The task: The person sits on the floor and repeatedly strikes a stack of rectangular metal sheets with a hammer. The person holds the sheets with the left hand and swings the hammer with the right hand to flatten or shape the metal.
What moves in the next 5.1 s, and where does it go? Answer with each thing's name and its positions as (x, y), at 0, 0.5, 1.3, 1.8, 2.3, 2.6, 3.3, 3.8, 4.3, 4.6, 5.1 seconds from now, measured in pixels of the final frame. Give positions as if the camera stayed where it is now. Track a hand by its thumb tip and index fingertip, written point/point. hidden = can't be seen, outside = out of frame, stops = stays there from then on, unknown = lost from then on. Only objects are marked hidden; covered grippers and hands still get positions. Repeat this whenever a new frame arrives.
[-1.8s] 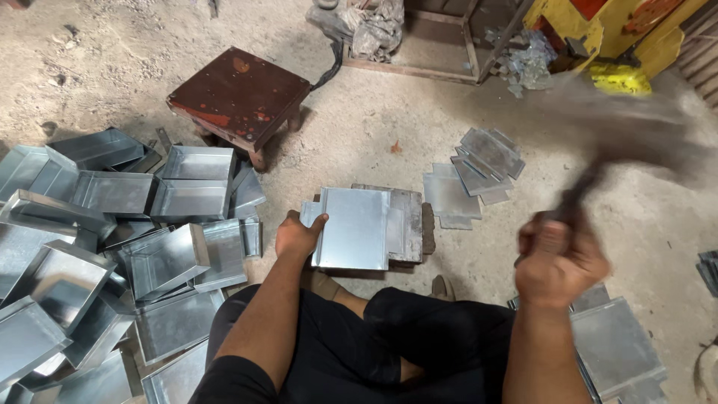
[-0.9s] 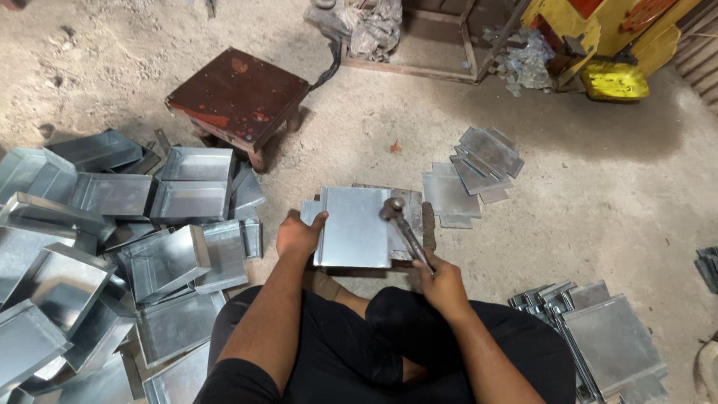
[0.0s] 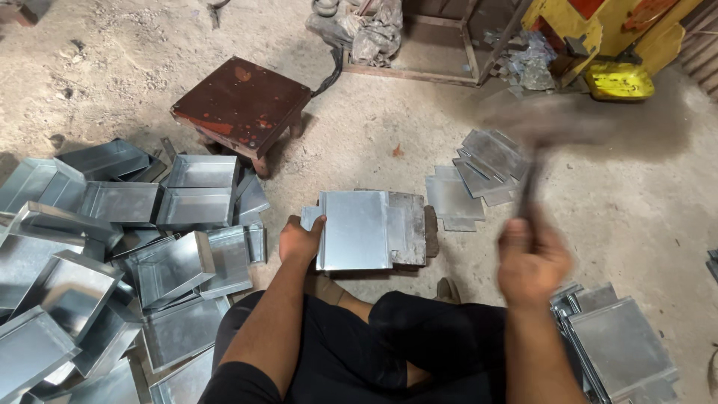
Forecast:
ball-peen hammer: (536, 168) (445, 190) (576, 169) (458, 184) (404, 233) (598, 186) (578, 241) (512, 187) (454, 185) (527, 258) (586, 220)
stack of notched metal sheets: (355, 230) (354, 223) (353, 226) (350, 218) (350, 219) (346, 221) (341, 221) (343, 217) stops
left hand: (325, 217)/(299, 222) (323, 213)/(299, 219) (321, 212)/(299, 219) (315, 211)/(296, 218) (320, 213)/(292, 214) (316, 214)/(291, 217) (311, 214)/(285, 216) (309, 210)/(286, 211) stops
right hand: (509, 225)/(511, 211) (452, 240)/(466, 222) (521, 220)/(521, 210) (455, 231)/(462, 218) (412, 258)/(419, 245) (521, 228)/(530, 205) (517, 262)/(511, 232) (480, 235)/(485, 217) (460, 231)/(462, 218) (486, 265)/(485, 243) (518, 252)/(518, 226)

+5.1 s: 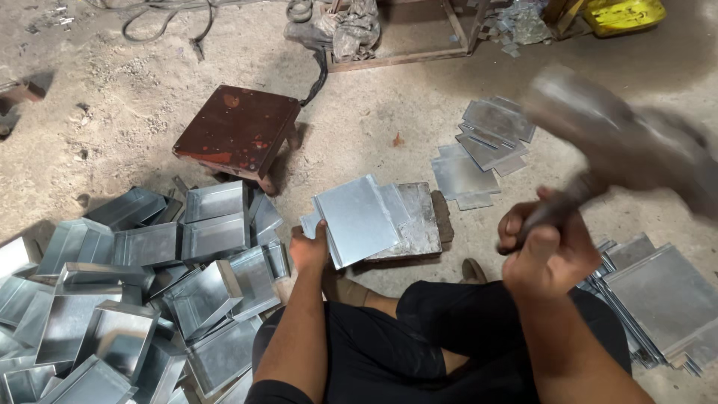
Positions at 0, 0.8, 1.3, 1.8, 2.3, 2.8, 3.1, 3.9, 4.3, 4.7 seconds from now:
ball-peen hammer: (589, 185) (439, 224) (570, 218) (508, 176) (454, 185) (428, 220) (434, 226) (432, 188) (415, 198) (469, 173)
stack of notched metal sheets: (356, 221) (354, 219) (349, 217) (349, 219) (347, 215) (347, 212) (354, 217) (366, 238) (353, 241) (370, 230)
left hand: (323, 222)/(301, 228) (325, 222)/(297, 229) (324, 223)/(295, 229) (323, 225)/(293, 231) (322, 222)/(292, 227) (322, 223)/(292, 228) (327, 224)/(297, 229) (336, 235)/(309, 231) (313, 237)/(313, 244) (318, 253)/(334, 236)
right hand: (524, 232)/(520, 205) (449, 251)/(454, 234) (510, 246)/(512, 222) (487, 232)/(489, 212) (465, 236)/(469, 214) (444, 265)/(447, 248) (455, 258)/(458, 245) (441, 227)/(442, 211) (428, 224)/(431, 220) (469, 211)/(466, 201)

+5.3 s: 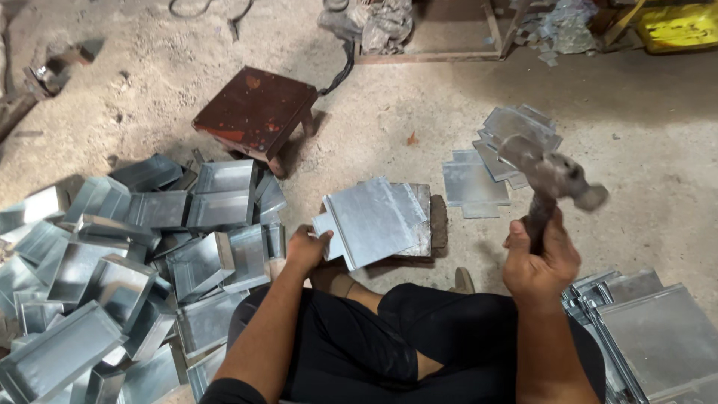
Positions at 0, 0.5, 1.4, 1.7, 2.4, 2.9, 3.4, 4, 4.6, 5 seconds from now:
ball-peen hammer: (545, 200) (450, 216) (417, 218) (443, 204) (479, 190) (473, 195) (465, 192) (424, 214) (420, 208) (429, 219)
stack of notched metal sheets: (368, 222) (365, 218) (371, 228) (373, 229) (386, 220) (397, 227) (362, 226) (376, 232) stops
left hand: (331, 234)/(315, 232) (332, 228)/(313, 223) (334, 232)/(320, 224) (336, 234)/(321, 226) (340, 242)/(320, 245) (400, 204)/(383, 168) (332, 223)/(305, 233) (356, 208)/(322, 178) outside/(496, 372) (337, 210)/(314, 205)
right hand: (514, 226)/(530, 207) (457, 244)/(464, 224) (432, 235)/(439, 218) (440, 221)/(447, 203) (472, 217)/(480, 211) (468, 218)/(473, 210) (457, 215)/(464, 205) (435, 238)/(439, 224) (428, 233)/(431, 223) (435, 244)/(441, 229)

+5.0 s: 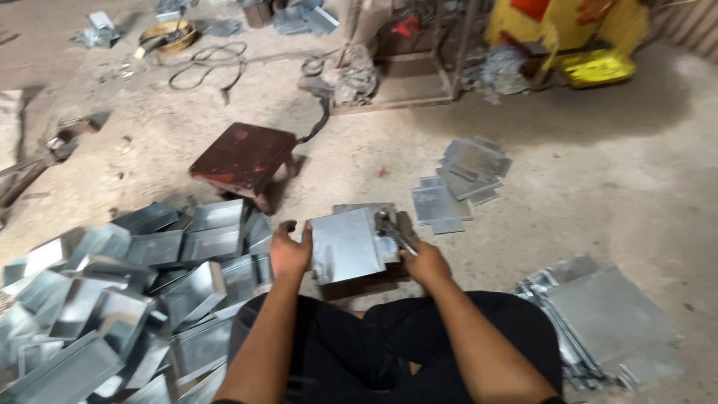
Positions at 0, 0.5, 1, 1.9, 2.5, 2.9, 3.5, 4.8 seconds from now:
ball-peen hammer: (395, 232) (389, 227) (536, 204) (380, 216) (396, 208) (510, 150) (484, 121) (489, 116)
left hand: (314, 226)/(294, 224) (323, 250)/(283, 237) (332, 246)/(290, 234) (329, 246)/(294, 234) (328, 246)/(297, 241) (324, 244)/(299, 242) stops
right hand: (401, 252)/(406, 241) (396, 240)/(404, 238) (495, 209)/(482, 197) (393, 227)/(393, 227) (402, 223)/(409, 210) (476, 177)/(473, 160) (457, 171)/(454, 171) (460, 167)/(460, 165)

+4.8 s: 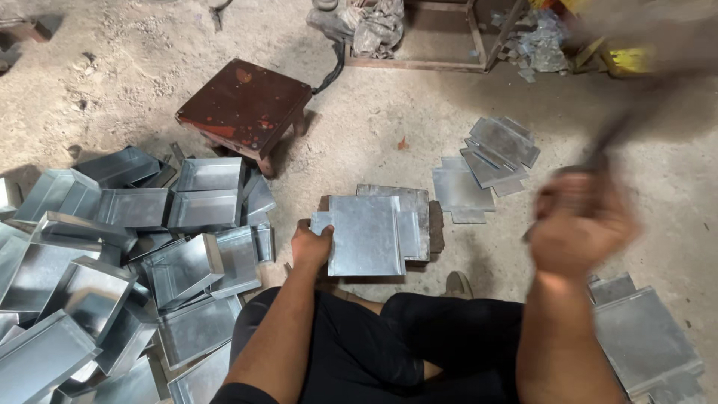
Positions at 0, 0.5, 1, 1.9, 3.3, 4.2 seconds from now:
ball-peen hammer: (615, 129) (445, 181) (415, 228) (473, 158) (558, 132) (501, 227)
right hand: (559, 187)/(553, 182) (454, 227)/(466, 204) (437, 240)/(442, 226) (479, 211)/(491, 188) (528, 196)/(538, 177) (470, 259)/(477, 236)

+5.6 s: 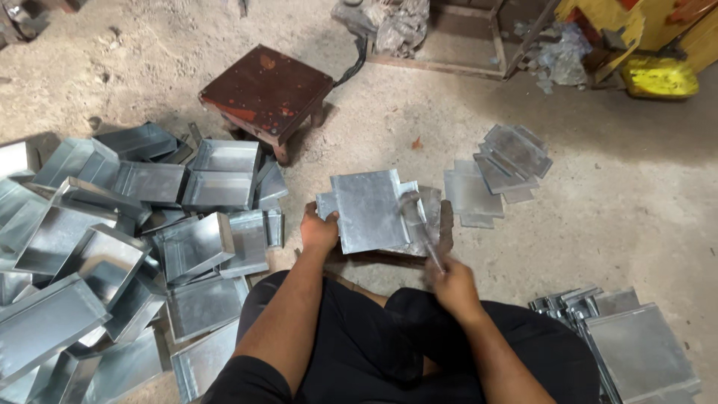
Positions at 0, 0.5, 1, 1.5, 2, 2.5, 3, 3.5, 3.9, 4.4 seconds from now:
ball-peen hammer: (421, 229) (629, 234) (639, 215) (470, 184) (419, 232) (606, 307) (659, 282) (565, 180) (444, 230) (640, 307)
right hand: (438, 255)/(446, 237) (640, 255)/(605, 238) (556, 217)/(564, 213) (464, 228)/(470, 217) (437, 252)/(445, 234) (514, 250)/(525, 240) (599, 251)/(598, 251) (514, 226)/(519, 223) (451, 254)/(462, 242) (551, 257)/(557, 253)

